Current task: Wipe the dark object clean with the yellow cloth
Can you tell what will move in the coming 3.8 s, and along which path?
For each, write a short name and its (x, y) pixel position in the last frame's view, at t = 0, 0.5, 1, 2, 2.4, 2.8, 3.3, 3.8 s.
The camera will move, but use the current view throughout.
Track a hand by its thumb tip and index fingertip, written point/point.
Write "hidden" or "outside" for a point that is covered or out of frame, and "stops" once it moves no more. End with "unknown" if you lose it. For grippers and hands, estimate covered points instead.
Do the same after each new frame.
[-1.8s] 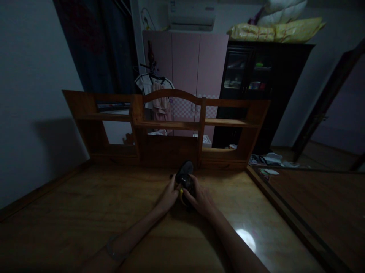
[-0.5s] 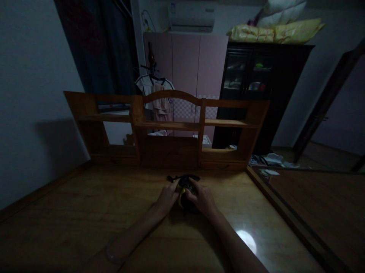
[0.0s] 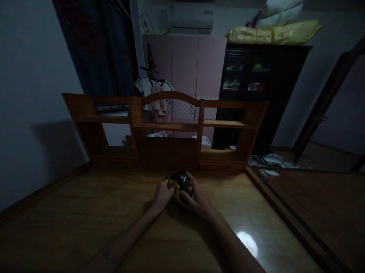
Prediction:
dark glossy object: (184, 183) (185, 185) (186, 186) (190, 189) (190, 193) (189, 193) (190, 190) (191, 187)
left hand: (177, 182)/(176, 181) (178, 186)/(179, 179) (179, 188)/(179, 177) (181, 190)/(184, 181) (179, 194)/(188, 181) (181, 191)/(186, 180) (181, 188)/(183, 173) (180, 185)/(187, 177)
right hand: (184, 193)/(190, 173) (185, 194)/(189, 175) (188, 196)/(188, 176) (189, 195)/(192, 175) (189, 197)/(194, 172) (189, 197)/(195, 173) (188, 194)/(194, 172) (191, 189)/(198, 171)

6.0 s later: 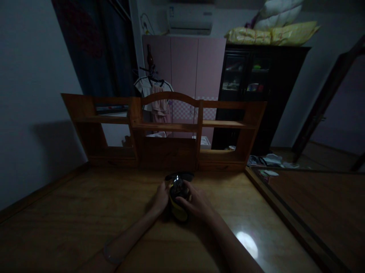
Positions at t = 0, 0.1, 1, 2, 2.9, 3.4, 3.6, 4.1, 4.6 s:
dark glossy object: (180, 189) (181, 188) (181, 185) (181, 186) (183, 189) (186, 186) stops
right hand: (180, 199)/(183, 181) (181, 199)/(183, 181) (181, 197)/(185, 177) (183, 193)/(186, 177) (187, 184)/(185, 181) (184, 190)/(188, 180) (186, 188)/(190, 176) stops

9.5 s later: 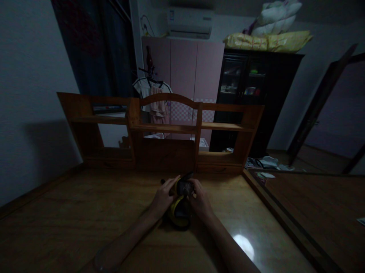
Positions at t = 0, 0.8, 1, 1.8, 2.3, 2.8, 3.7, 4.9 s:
dark glossy object: (185, 188) (182, 191) (179, 191) (181, 189) (182, 189) (182, 190) (183, 188) (183, 197)
yellow and grey cloth: (177, 202) (175, 204) (172, 206) (174, 205) (173, 206) (174, 205) (175, 205) (170, 215)
left hand: (178, 193)/(181, 176) (173, 185)/(175, 181) (173, 185)/(174, 186) (175, 185)/(176, 180) (175, 186)/(177, 180) (175, 186)/(177, 181) (177, 186)/(178, 180) (178, 193)/(181, 191)
right hand: (192, 194)/(187, 182) (178, 199)/(184, 182) (176, 203)/(183, 179) (181, 201)/(184, 177) (180, 202)/(184, 178) (181, 202)/(184, 178) (182, 197)/(188, 176) (183, 197)/(187, 178)

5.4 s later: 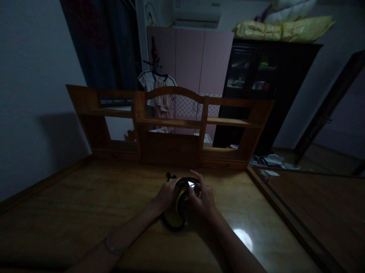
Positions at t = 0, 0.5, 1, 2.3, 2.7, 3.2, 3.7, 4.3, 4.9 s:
dark glossy object: (191, 190) (194, 189) (192, 189) (187, 182) (182, 183) (184, 180) (185, 183) (188, 184) (188, 186)
yellow and grey cloth: (175, 205) (174, 207) (171, 206) (179, 197) (173, 198) (177, 193) stops
left hand: (182, 185)/(186, 181) (187, 181)/(190, 182) (185, 180)/(189, 184) (180, 185)/(183, 171) (176, 180)/(179, 178) (174, 180)/(171, 169) (177, 182)/(176, 169) (181, 185)/(184, 171) (180, 186)/(186, 175)
right hand: (191, 189)/(193, 172) (195, 186)/(196, 174) (195, 186)/(194, 175) (191, 186)/(190, 174) (183, 191)/(187, 176) (187, 189)/(188, 172) (186, 189)/(187, 178) (187, 187)/(191, 185) (188, 187)/(192, 187)

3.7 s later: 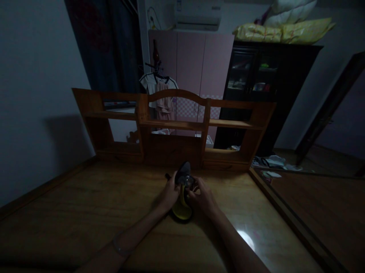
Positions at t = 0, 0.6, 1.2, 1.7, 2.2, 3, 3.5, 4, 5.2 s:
dark glossy object: (189, 184) (191, 186) (192, 188) (192, 190) (193, 188) (192, 185) (190, 186) (194, 184) (198, 181)
yellow and grey cloth: (181, 195) (181, 197) (181, 198) (180, 201) (181, 202) (181, 202) (180, 202) (182, 202) (184, 194)
left hand: (180, 183)/(179, 171) (185, 186)/(188, 173) (183, 187)/(189, 176) (184, 189)/(189, 179) (187, 190)/(190, 178) (180, 190)/(187, 174) (184, 186)/(186, 175) (186, 187)/(190, 171) (191, 183)/(191, 178)
right hand: (190, 190)/(191, 180) (190, 189)/(195, 187) (192, 189)/(195, 189) (191, 190)/(195, 190) (191, 189)/(194, 184) (187, 191)/(191, 176) (188, 192)/(192, 173) (190, 187)/(197, 173) (197, 184)/(202, 172)

